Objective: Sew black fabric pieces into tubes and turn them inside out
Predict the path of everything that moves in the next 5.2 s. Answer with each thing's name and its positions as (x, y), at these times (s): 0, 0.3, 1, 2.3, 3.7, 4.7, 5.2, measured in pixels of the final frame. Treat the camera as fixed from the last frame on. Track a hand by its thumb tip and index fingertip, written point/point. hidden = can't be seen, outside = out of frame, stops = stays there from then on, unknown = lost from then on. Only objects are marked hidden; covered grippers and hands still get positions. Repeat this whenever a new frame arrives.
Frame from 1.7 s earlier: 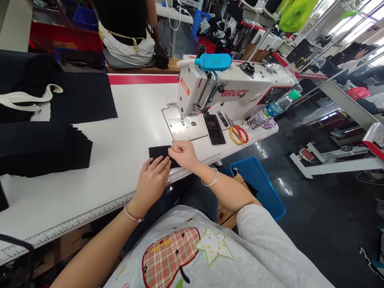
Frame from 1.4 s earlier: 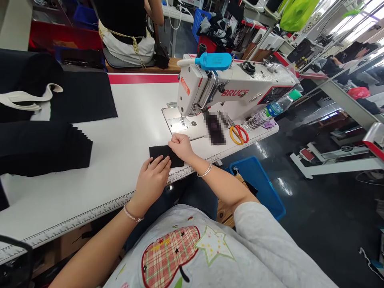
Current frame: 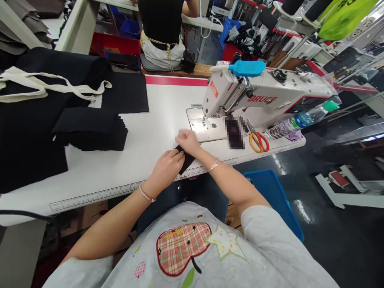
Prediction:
small folded black fabric tube: (185, 158) (185, 155) (183, 156) (179, 155) (73, 103) (69, 111) (71, 114)
left hand: (179, 161)/(186, 157) (178, 161)/(186, 157) (178, 161)/(185, 156) (183, 171)/(181, 160) (53, 146)/(36, 131) (56, 130)/(51, 116) (54, 132)/(53, 117)
right hand: (180, 136)/(190, 138) (179, 126)/(191, 127) (187, 140)/(199, 144) (196, 160)/(203, 167) (85, 98)/(89, 97) (62, 117)/(68, 95) (76, 127)/(61, 103)

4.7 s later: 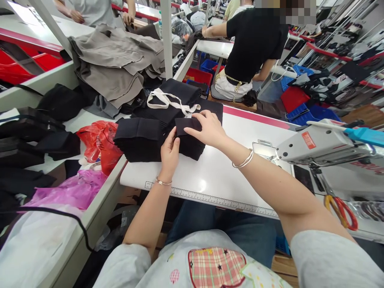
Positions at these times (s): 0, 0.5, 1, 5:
small folded black fabric tube: (188, 126) (188, 129) (191, 129) (200, 135)
left hand: (179, 137)/(177, 126) (178, 138)/(177, 127) (178, 133)/(179, 125) (212, 177)/(219, 170)
right hand: (185, 130)/(190, 116) (189, 139)/(184, 119) (194, 143)/(192, 118) (268, 220)/(265, 216)

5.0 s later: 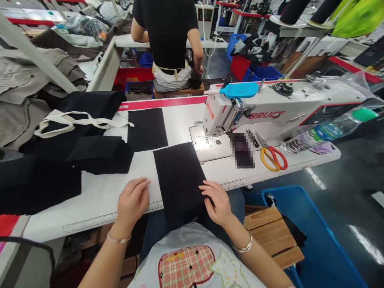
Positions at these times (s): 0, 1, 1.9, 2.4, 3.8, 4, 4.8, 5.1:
flat black fabric piece: (181, 182) (180, 188) (180, 171) (178, 172) (185, 177) (186, 180) stops
right hand: (208, 198)/(201, 197) (201, 203)/(196, 200) (198, 193)/(186, 192) (194, 188)/(191, 190) (196, 200)/(193, 190) (200, 191)/(193, 184) (203, 192)/(195, 189) (199, 197)/(192, 195)

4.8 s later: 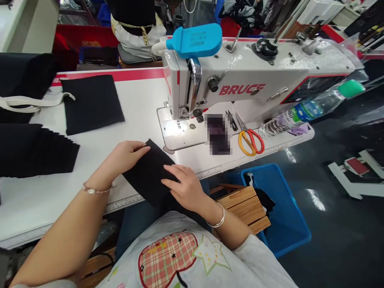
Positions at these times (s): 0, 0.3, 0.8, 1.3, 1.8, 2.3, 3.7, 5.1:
flat black fabric piece: (153, 174) (149, 175) (148, 182) (148, 178) (149, 181) (146, 184) stops
red and yellow handled scissors: (248, 136) (248, 136) (248, 136) (249, 138) (215, 188) (208, 187) (206, 178) (204, 182)
left hand: (152, 148)/(144, 157) (152, 147)/(148, 152) (161, 152)/(149, 162) (168, 157)/(169, 149) (169, 155)/(171, 153) (168, 162)/(172, 153) (166, 160)/(169, 156) (166, 160)/(167, 157)
right hand: (170, 186)/(162, 182) (165, 191)/(157, 190) (216, 160)/(214, 152) (249, 147)/(253, 142) (209, 193)/(209, 187) (203, 194)/(206, 189) (202, 187)/(213, 184) (198, 191)/(207, 188)

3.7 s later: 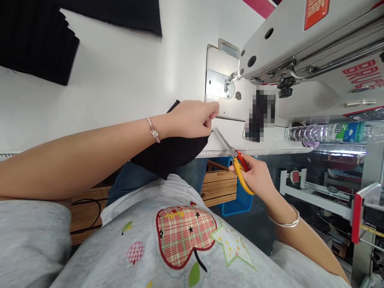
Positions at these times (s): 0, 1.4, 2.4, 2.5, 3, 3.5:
flat black fabric piece: (172, 146) (173, 146) (173, 146) (172, 146) (180, 148) (176, 145)
red and yellow handled scissors: (236, 159) (236, 163) (237, 162) (237, 164) (227, 178) (280, 171)
left hand: (205, 125)/(210, 121) (206, 125)/(208, 122) (205, 127)/(208, 124) (205, 128)/(209, 124) (210, 131)/(212, 127) (201, 112)/(198, 110)
right hand: (228, 166)/(234, 166) (226, 170)/(230, 168) (227, 170)/(233, 171) (225, 172)/(231, 173) (216, 178)/(206, 178) (261, 161)/(255, 167)

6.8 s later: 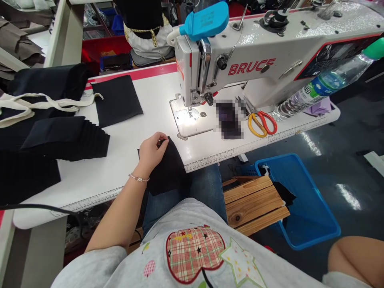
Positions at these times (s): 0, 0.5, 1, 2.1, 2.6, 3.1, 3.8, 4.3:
flat black fabric piece: (163, 166) (163, 167) (163, 168) (179, 153) (182, 145) stops
left hand: (166, 141)/(166, 141) (167, 142)/(166, 142) (167, 141)/(166, 140) (180, 130)/(179, 128) (185, 123)/(184, 123) (181, 123)/(181, 124) (182, 121)/(179, 126) (182, 121)/(178, 126)

